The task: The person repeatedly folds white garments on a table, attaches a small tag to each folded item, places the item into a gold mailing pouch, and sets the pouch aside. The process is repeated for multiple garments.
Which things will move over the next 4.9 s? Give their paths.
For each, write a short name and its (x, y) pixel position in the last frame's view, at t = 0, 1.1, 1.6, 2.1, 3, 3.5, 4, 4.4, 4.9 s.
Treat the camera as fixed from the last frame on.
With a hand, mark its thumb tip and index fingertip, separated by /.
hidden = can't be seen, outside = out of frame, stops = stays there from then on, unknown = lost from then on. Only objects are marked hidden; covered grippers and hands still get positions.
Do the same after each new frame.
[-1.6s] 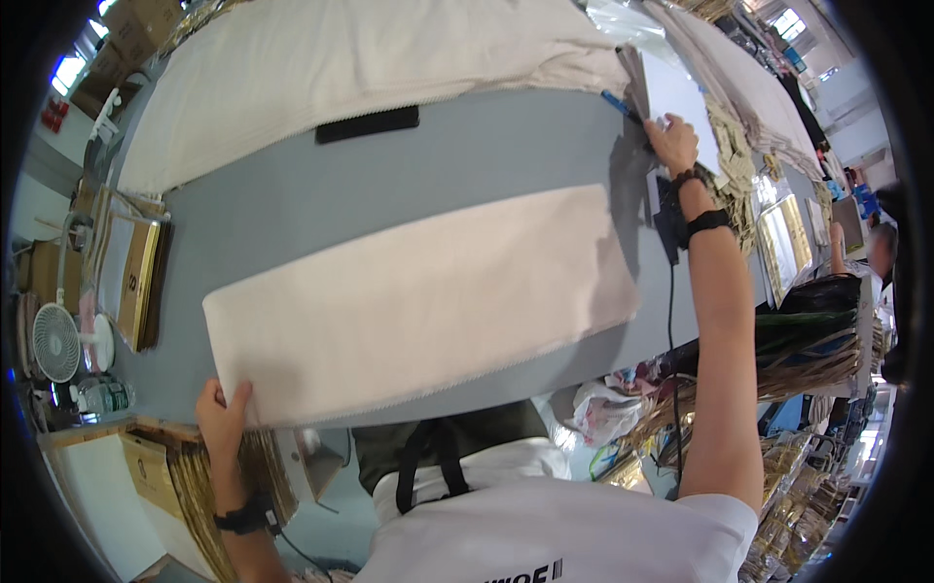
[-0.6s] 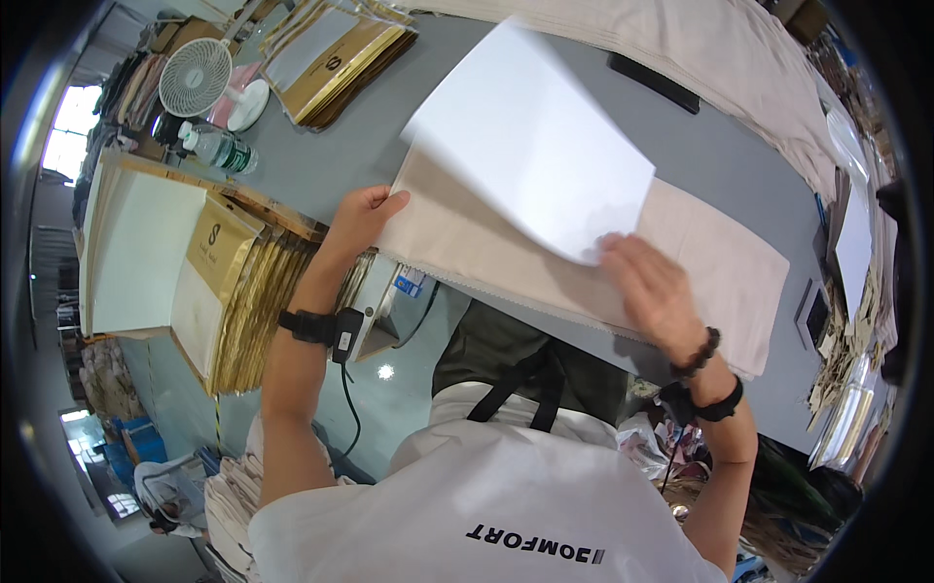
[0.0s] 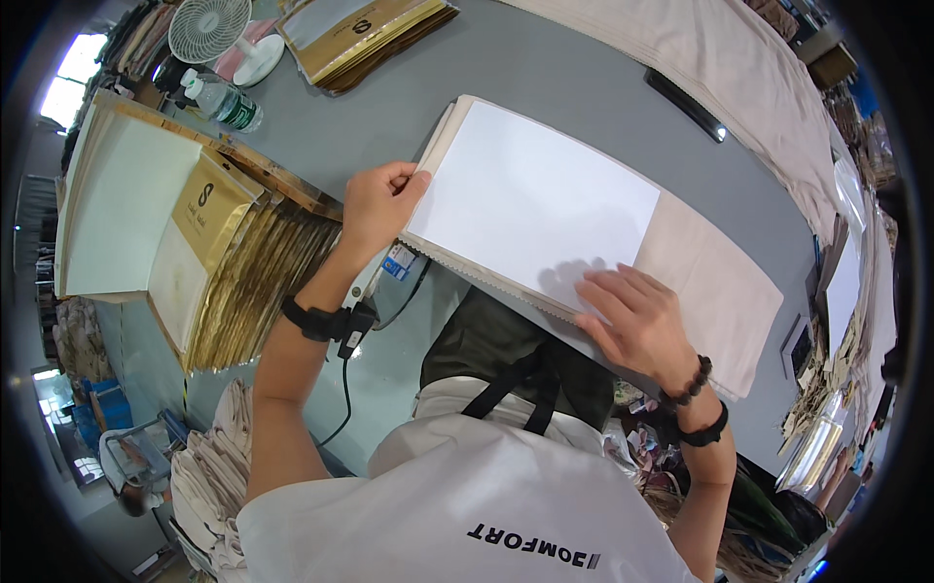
folded cream garment: (654, 255) (654, 255) (657, 274) (577, 235) stops
white paper sheet: (537, 204) (564, 225) (564, 225) hidden hidden hidden hidden hidden hidden
left hand: (424, 179)/(421, 177) (486, 183)/(496, 136) (501, 194)/(499, 137) (486, 204)/(503, 151) (453, 209)/(468, 172) (459, 210)/(484, 166) (506, 222)/(538, 181) (500, 217)/(531, 177) (525, 231)/(553, 191)
right hand: (597, 306)/(588, 287) (755, 354)/(768, 354) (728, 236)/(731, 216) (522, 171)/(514, 155) (457, 218)/(500, 137) (715, 240)/(714, 225) (705, 251)/(712, 235) (710, 250)/(719, 238) (804, 375)/(808, 367)

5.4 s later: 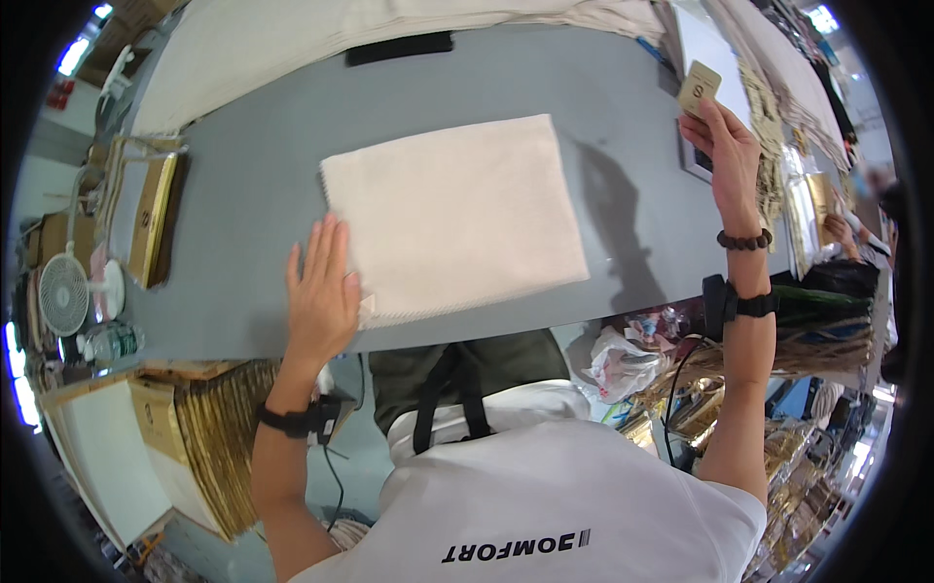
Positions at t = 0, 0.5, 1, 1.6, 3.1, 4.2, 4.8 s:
small yellow hang tag: (699, 89) (501, 187) (501, 187) (501, 187) (501, 185) (505, 183) (488, 200)
small safety pin: hidden hidden hidden (664, 136) (411, 277) (416, 266) (424, 265)
left hand: (347, 276)/(339, 226) (345, 275)/(340, 237) (353, 297)/(358, 262) (350, 292)/(345, 266) (397, 287)/(397, 290) (406, 273)/(405, 277) (413, 277)/(410, 281)
right hand: (708, 105)/(693, 100) (624, 179)/(623, 166) (705, 145)/(708, 139) (669, 136)/(667, 138) (481, 255)/(483, 246) (474, 249)/(480, 244) (441, 254)/(441, 253)

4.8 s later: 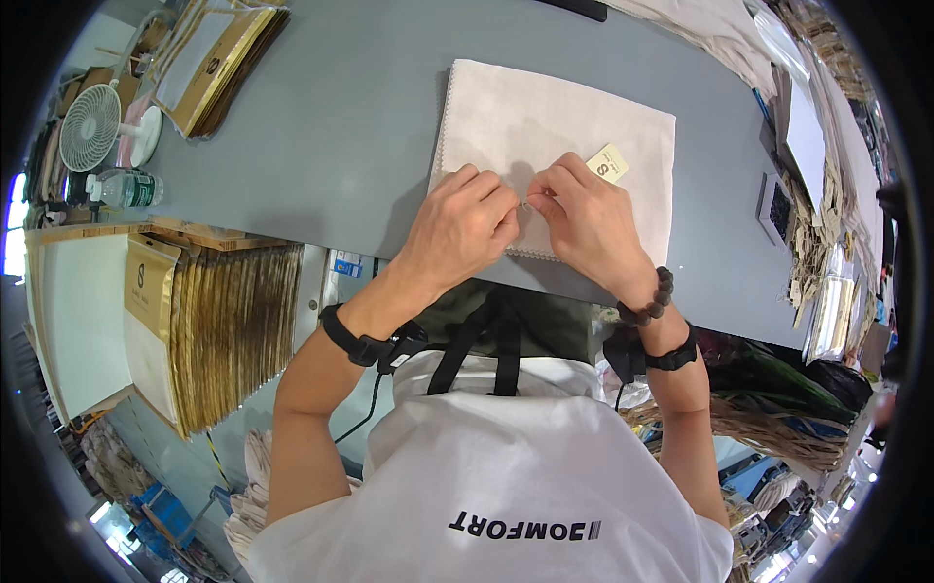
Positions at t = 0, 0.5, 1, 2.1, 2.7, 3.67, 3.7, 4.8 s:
small yellow hang tag: (606, 166) (573, 179) (531, 182) (541, 165) (536, 169) (537, 171) (538, 170) (599, 159)
small safety pin: (522, 203) (478, 198) (451, 198) (455, 221) (449, 212) (446, 220) (446, 220) hidden
left hand: (505, 211)/(502, 212) (467, 207)/(465, 207) (449, 205)/(449, 206) (443, 217)/(441, 213) (440, 214)/(439, 214) (441, 221)/(446, 223) (442, 221)/(446, 224) (236, 96)/(234, 98)
right hand: (543, 198)/(544, 197) (506, 212)/(504, 202) (471, 211)/(467, 198) (475, 222)/(471, 217) (463, 226)/(463, 214) (460, 226)/(456, 212) (460, 226)/(456, 213) (479, 201)/(472, 174)

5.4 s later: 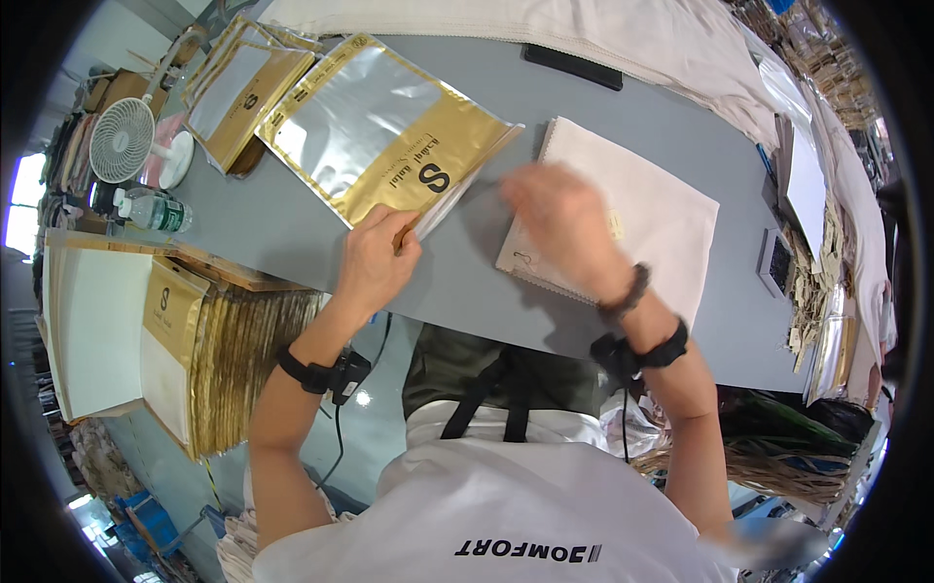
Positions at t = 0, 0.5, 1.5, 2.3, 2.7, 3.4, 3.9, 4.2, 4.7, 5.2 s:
folded cream garment: (620, 222) (597, 240) (556, 229) (578, 227) (560, 268) (556, 276) (556, 279) (559, 280) (545, 271) (530, 234)
small yellow hang tag: (614, 224) (581, 243) hidden hidden hidden hidden (549, 257) (549, 257) (533, 227) (478, 168)
gold pouch with clear window: (382, 138) (405, 124) (410, 147) (404, 205) (422, 210) (464, 171) (472, 176) (469, 178) (470, 143) (471, 117)
left hand: (412, 233)/(416, 215) (467, 191)/(454, 184) (439, 245)/(433, 235) (488, 169)/(481, 144) (511, 158)/(503, 152) (459, 226)/(465, 204) (456, 237)/(467, 213) (441, 261)/(455, 245) (516, 321)/(520, 294) (507, 252)/(512, 228)
right hand: (513, 202)/(512, 188) (530, 166)/(539, 151) (454, 249)/(472, 188) (473, 246)/(466, 207) (474, 305)/(454, 274) (494, 254)/(478, 220) (568, 318)/(562, 272) (609, 360)/(578, 327) (579, 345)/(569, 301) (585, 297)/(563, 251)

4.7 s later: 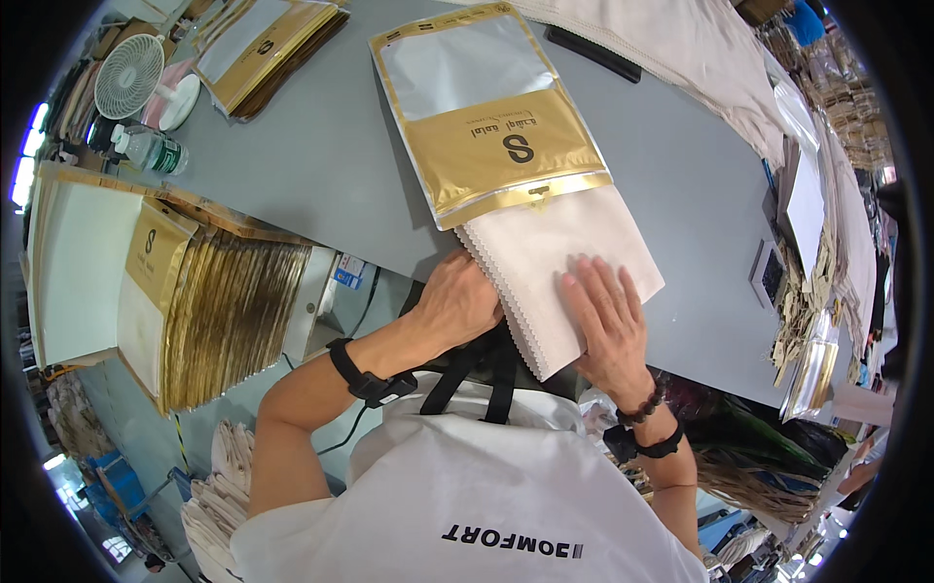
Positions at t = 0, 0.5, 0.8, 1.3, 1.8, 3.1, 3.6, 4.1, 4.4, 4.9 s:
folded cream garment: (546, 245) (536, 205) (494, 142) (476, 120) (472, 117) (437, 191) (452, 202) (472, 176) (505, 142) hidden
small yellow hang tag: (540, 198) (493, 132) (463, 96) (450, 90) (445, 69) (458, 122) (476, 131) (448, 115) hidden hidden
gold pouch with clear window: (486, 109) (488, 86) (481, 113) (474, 124) (475, 123) (430, 196) (439, 213) (470, 189) (529, 170) (301, 239)
left hand: (510, 293)/(517, 266) (508, 223)/(516, 200) (514, 259)/(525, 236) (509, 272)/(499, 245) (503, 276)/(500, 233) (453, 324)/(461, 316) (391, 285)/(397, 277) (437, 308)/(448, 308) (406, 278)/(432, 276) (309, 256)/(319, 254)
right hand: (571, 325)/(567, 277) (583, 275)/(569, 223) (532, 218)/(518, 151) (528, 242)/(521, 206) (516, 218)/(514, 210) (466, 323)/(469, 346) (498, 334)/(507, 360) (583, 223)/(573, 221) (629, 249)/(613, 221) (572, 310)/(570, 291)

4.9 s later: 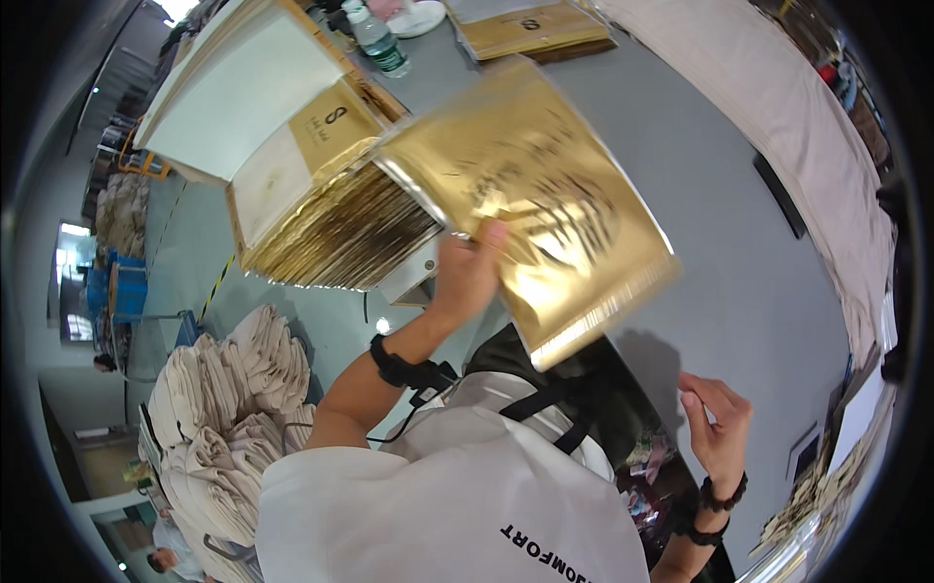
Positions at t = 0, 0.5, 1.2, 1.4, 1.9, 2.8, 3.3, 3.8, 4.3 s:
gold pouch with clear window: (533, 211) (293, 162) (297, 149) stops
large unfolded cream garment: (788, 124) (788, 124) (788, 124) (787, 126) (801, 122) (825, 137) (808, 126) (809, 105) (761, 145)
left hand: (499, 225)/(501, 228) (274, 180)/(297, 187) (525, 111)/(537, 131) (646, 118)/(648, 136) (788, 186)/(787, 184) (790, 151)/(806, 151) (774, 145)/(792, 149) (674, 30)/(686, 36) (583, 15)/(585, 15)
right hand: (680, 393)/(686, 377) (681, 382)/(682, 372) (815, 230)/(814, 231) (815, 227)/(817, 231) (845, 218)/(842, 221) (850, 266)/(855, 253) unknown

